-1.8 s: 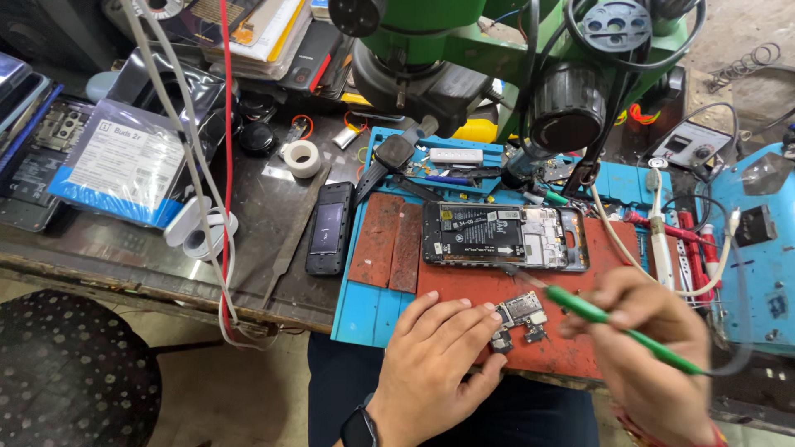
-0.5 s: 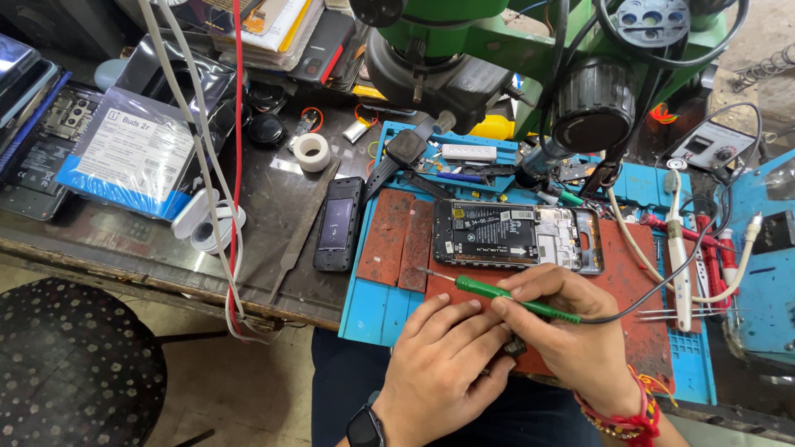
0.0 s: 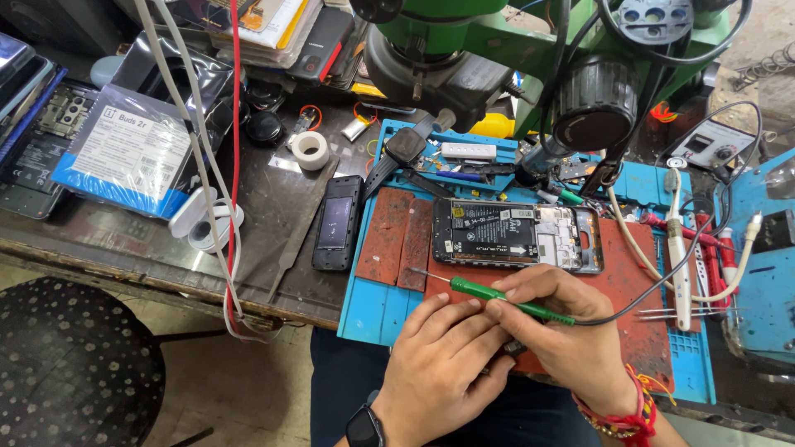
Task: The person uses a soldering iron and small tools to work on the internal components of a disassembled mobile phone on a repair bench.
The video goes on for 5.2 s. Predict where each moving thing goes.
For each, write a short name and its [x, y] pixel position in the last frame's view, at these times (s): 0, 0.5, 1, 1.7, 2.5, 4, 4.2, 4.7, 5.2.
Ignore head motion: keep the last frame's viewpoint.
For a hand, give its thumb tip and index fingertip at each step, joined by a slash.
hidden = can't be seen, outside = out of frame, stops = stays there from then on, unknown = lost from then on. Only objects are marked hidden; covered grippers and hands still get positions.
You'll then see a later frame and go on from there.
green soldering iron: [501, 298] [499, 298] [498, 301] [500, 300] [659, 339] [667, 406] stops
phone motherboard: [512, 346] [512, 347] [511, 346] [513, 346] [528, 325] stops
right hand: [500, 309]/[510, 301] [499, 311]/[510, 302] [498, 313]/[506, 302] [501, 311]/[511, 303] [692, 352]/[679, 338] [618, 400]/[641, 401] stops

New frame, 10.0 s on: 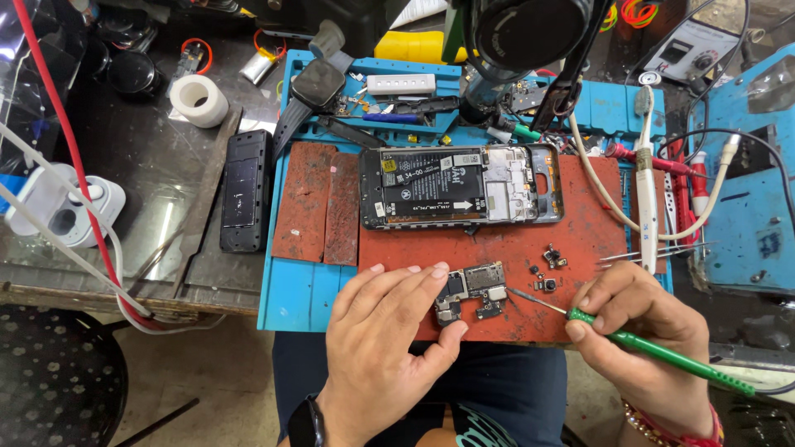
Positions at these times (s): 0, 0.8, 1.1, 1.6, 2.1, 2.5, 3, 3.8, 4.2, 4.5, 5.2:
green soldering iron: [629, 339] [628, 339] [616, 340] [603, 339] [627, 322] outside hidden hidden hidden hidden hidden
phone motherboard: [471, 292] [454, 297] [455, 296] [453, 292] [452, 294] [454, 293] [456, 291] [445, 301] [454, 305] [470, 312] [471, 307]
left hand: [456, 324]/[439, 270] [437, 322]/[433, 265] [465, 321]/[445, 278] [465, 327]/[453, 299] [454, 334]/[458, 310] [445, 337]/[462, 315] [442, 338]/[467, 312] [461, 337]/[433, 269] [465, 352]/[445, 279] [469, 351]/[456, 281] [483, 347]/[450, 282]
right hand: [577, 327]/[602, 333] [583, 335]/[609, 335] [570, 337]/[590, 332] [561, 336]/[578, 331] [589, 328]/[608, 309] outside outside [643, 200]/[640, 174] [559, 305]/[560, 267] [555, 306]/[557, 269] [555, 301]/[569, 265]

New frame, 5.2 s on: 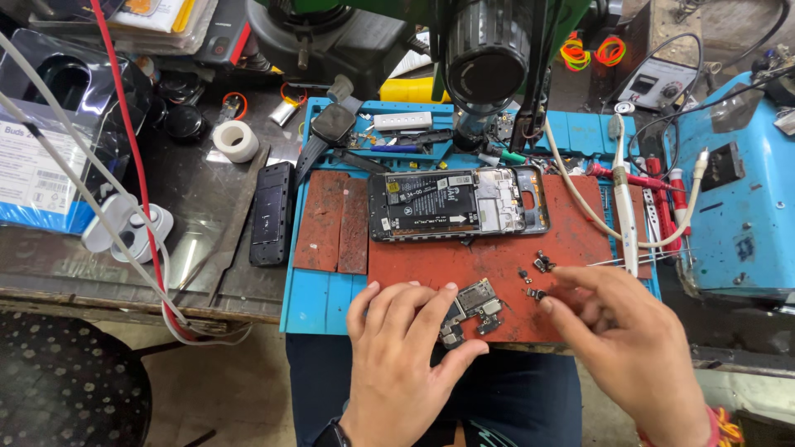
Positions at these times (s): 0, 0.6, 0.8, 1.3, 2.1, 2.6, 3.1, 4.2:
small camera module: [537, 294] [536, 305] [534, 306] [529, 309] hidden hidden hidden hidden
left hand: [482, 348]/[450, 287] [470, 348]/[447, 297] [468, 350]/[448, 299] [467, 351]/[449, 305] [469, 361]/[451, 323] [470, 363]/[444, 319] [479, 356]/[446, 306] [481, 353]/[444, 291]
right hand: [548, 307]/[559, 275] [535, 318]/[545, 295] [541, 308]/[549, 295] [551, 328]/[537, 305] [488, 337]/[482, 312] [486, 335]/[484, 308] [499, 324]/[495, 306] [498, 332]/[487, 303]

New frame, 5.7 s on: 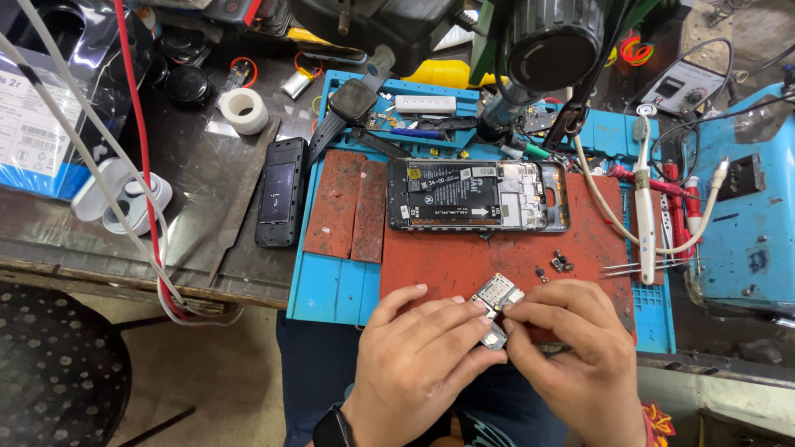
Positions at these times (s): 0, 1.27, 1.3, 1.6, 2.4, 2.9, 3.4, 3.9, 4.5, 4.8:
left hand: [498, 358]/[483, 323] [503, 342]/[486, 296] [504, 341]/[486, 294] [506, 345]/[490, 290] [498, 344]/[485, 296] [498, 345]/[484, 297] [499, 345]/[482, 295] [497, 346]/[478, 286] [495, 347]/[481, 300] [475, 347]/[480, 318]
right hand: [515, 326]/[515, 309] [511, 325]/[505, 306] [510, 326]/[505, 306] [505, 318]/[504, 303] [502, 321]/[503, 308] [500, 322]/[502, 309] [502, 321]/[502, 308] [502, 324]/[502, 312] [491, 327]/[497, 302] [510, 342]/[524, 287]

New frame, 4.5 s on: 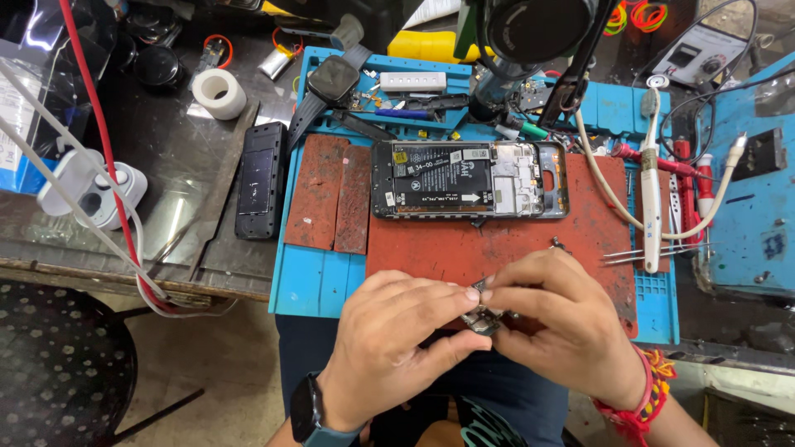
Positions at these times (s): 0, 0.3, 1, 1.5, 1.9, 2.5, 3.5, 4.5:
phone motherboard: [481, 310] [485, 293] [484, 289] [482, 290] [481, 289] [480, 287] [480, 285] [489, 294]
small camera module with flex connector: hidden hidden [563, 257] [544, 298] [536, 291] [511, 293] [485, 296] [491, 302]
left hand: [486, 346]/[470, 296] [466, 344]/[470, 315] [467, 336]/[470, 302] [462, 330]/[465, 301] [466, 343]/[468, 305] [466, 342]/[468, 303] [467, 339]/[468, 305] [470, 327]/[464, 301]
right hand: [483, 322]/[489, 297] [504, 337]/[518, 280] [569, 266]/[572, 245] [559, 306]/[557, 290] [552, 310]/[548, 290] [519, 311]/[521, 286] [504, 311]/[489, 280] [572, 271]/[566, 240]

